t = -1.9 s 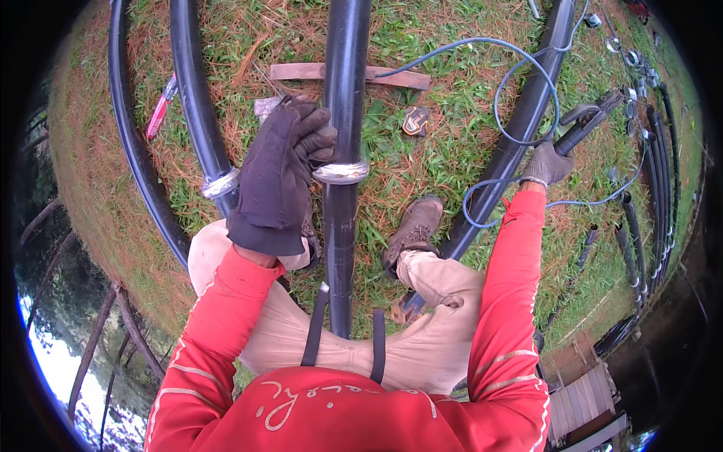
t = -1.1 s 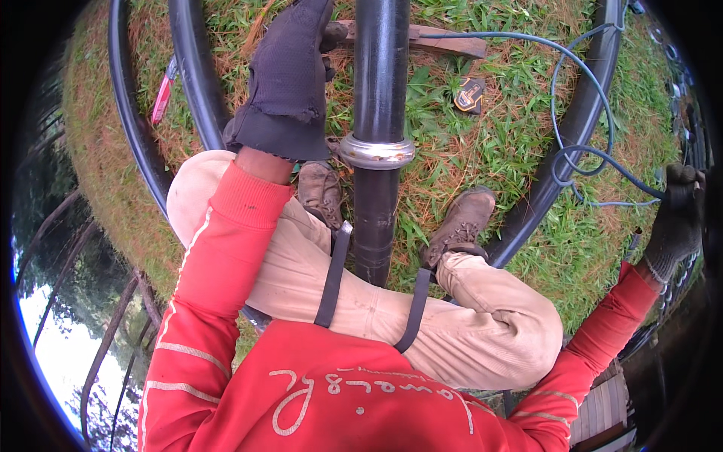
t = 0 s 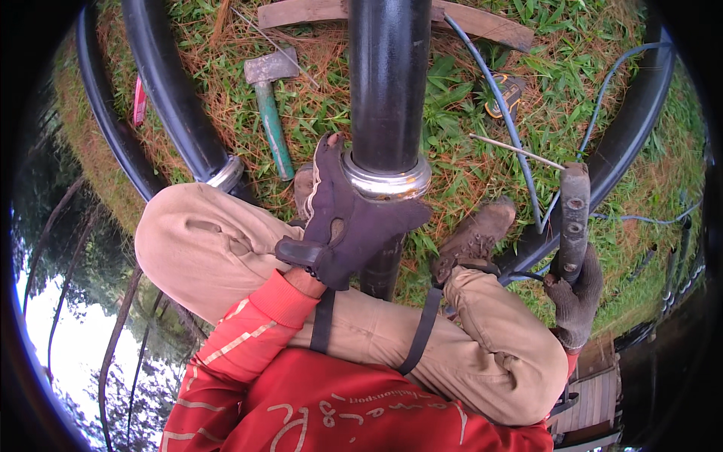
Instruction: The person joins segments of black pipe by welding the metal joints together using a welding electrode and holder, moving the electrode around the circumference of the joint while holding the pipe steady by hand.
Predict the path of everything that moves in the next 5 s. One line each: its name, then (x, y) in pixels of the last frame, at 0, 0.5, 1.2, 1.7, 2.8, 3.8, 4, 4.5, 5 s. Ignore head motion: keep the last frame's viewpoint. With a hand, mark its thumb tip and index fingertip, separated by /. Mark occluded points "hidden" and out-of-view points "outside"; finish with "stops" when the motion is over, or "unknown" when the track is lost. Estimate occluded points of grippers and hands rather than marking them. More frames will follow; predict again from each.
welding electrode holder with rod: (574, 223) (543, 214) (520, 208) (516, 205) (532, 196) (509, 216) (530, 203) (509, 212) (508, 211)
left hand: (418, 215)/(336, 149) (429, 209)/(353, 143) (429, 203)/(358, 138) (431, 199)/(366, 137) (423, 203)/(365, 141) stops
right hand: (551, 278)/(561, 246) (542, 272)/(546, 241) (532, 260)/(547, 226) (529, 257)/(543, 227) (529, 256)/(533, 232) (528, 261)/(547, 229) (535, 258)/(555, 225) (528, 261)/(544, 230) (527, 261)/(543, 231)

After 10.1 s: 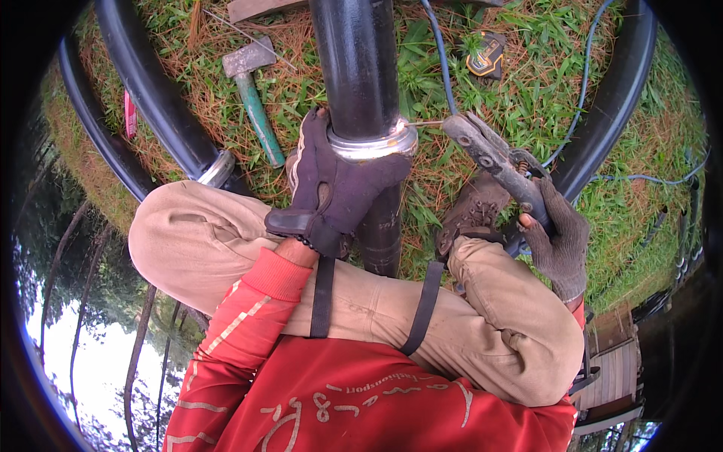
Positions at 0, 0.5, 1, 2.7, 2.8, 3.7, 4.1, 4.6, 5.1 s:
welding electrode holder with rod: (495, 167) (508, 160) (503, 163) (509, 154) (508, 155) (504, 156) (497, 161) (491, 164) (500, 160)

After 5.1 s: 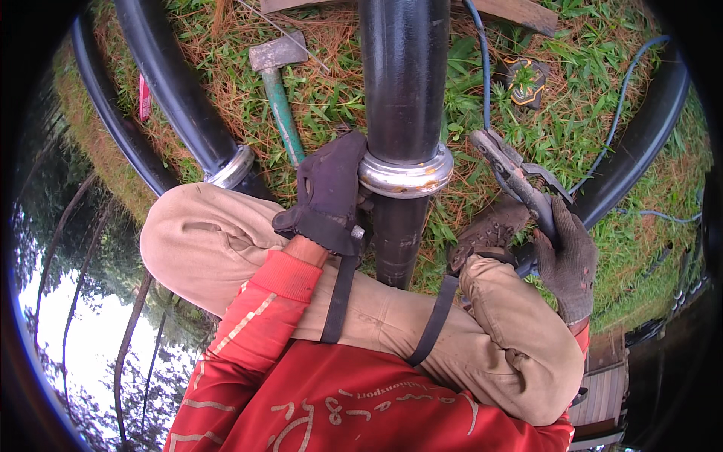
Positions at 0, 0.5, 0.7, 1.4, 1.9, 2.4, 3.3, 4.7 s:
welding electrode holder with rod: (519, 183) (512, 181) (513, 177) (503, 181) (498, 183) (527, 167) (555, 151) (553, 139)
left hand: (356, 141)/(369, 153) (356, 148)/(368, 159) (343, 140)/(354, 145) (372, 146)/(374, 125) (372, 151)/(368, 125) (334, 113)/(367, 111) (359, 100)/(385, 102) (373, 114)/(392, 115)
right hand: (540, 236)/(552, 198) (538, 232)/(551, 193) (536, 229)/(549, 190) (530, 232)/(543, 192) (526, 233)/(537, 193) (540, 226)/(560, 191) (553, 211)/(576, 183) (546, 204)/(570, 175)

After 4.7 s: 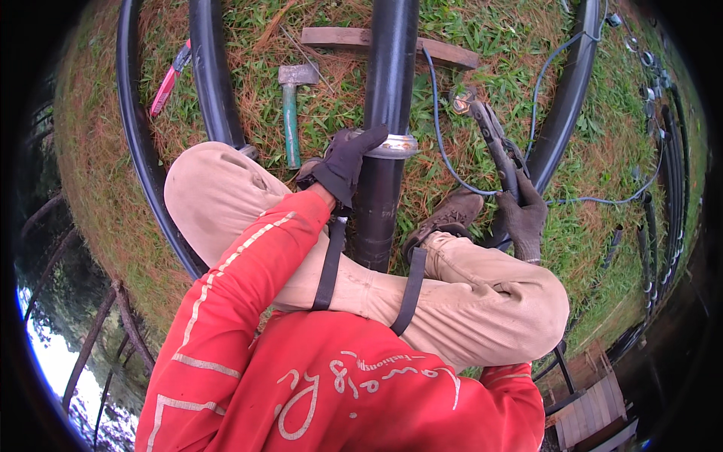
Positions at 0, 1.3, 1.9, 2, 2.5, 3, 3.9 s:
welding electrode holder with rod: (497, 147) (499, 131) (473, 146) (467, 150) (457, 159) stops
left hand: (375, 128)/(385, 134) (340, 128)/(346, 138) (340, 154)/(341, 140) (339, 156)/(339, 141) (336, 149)/(342, 137) (337, 149)/(344, 140) (335, 148)/(340, 135)
right hand: (500, 194)/(515, 172) (514, 182)/(526, 154) (497, 191)/(506, 163) (494, 191)/(502, 162) (490, 193)/(495, 163) stops

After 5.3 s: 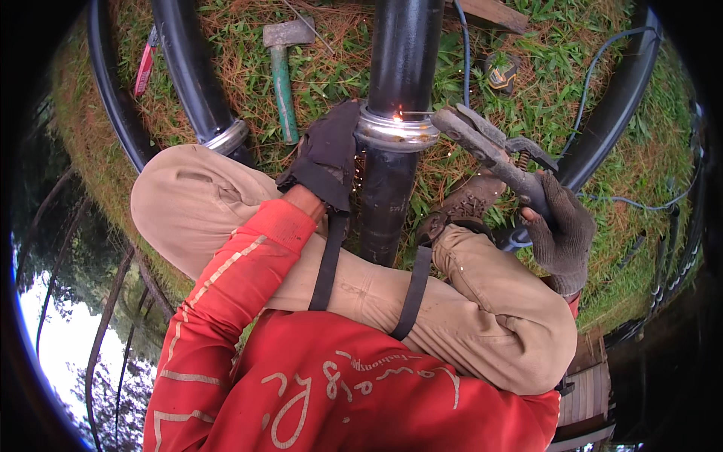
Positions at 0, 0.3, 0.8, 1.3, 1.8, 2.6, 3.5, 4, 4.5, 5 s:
welding electrode holder with rod: (493, 158) (491, 161) (490, 161) (488, 160) (498, 156) (498, 156) (515, 140) (564, 133) (592, 133) (612, 180)
left hand: (349, 105)/(363, 103) (354, 107)/(367, 102) (358, 111)/(376, 106) (358, 117)/(363, 107) unknown
right hand: (528, 210)/(542, 172) (526, 210)/(540, 170) (525, 210)/(539, 170) (525, 211)/(536, 170) (529, 208)/(544, 172) (528, 208)/(544, 171) (537, 201)/(554, 169) (559, 192)/(577, 169) (573, 190)/(589, 172) (586, 206)/(600, 191)

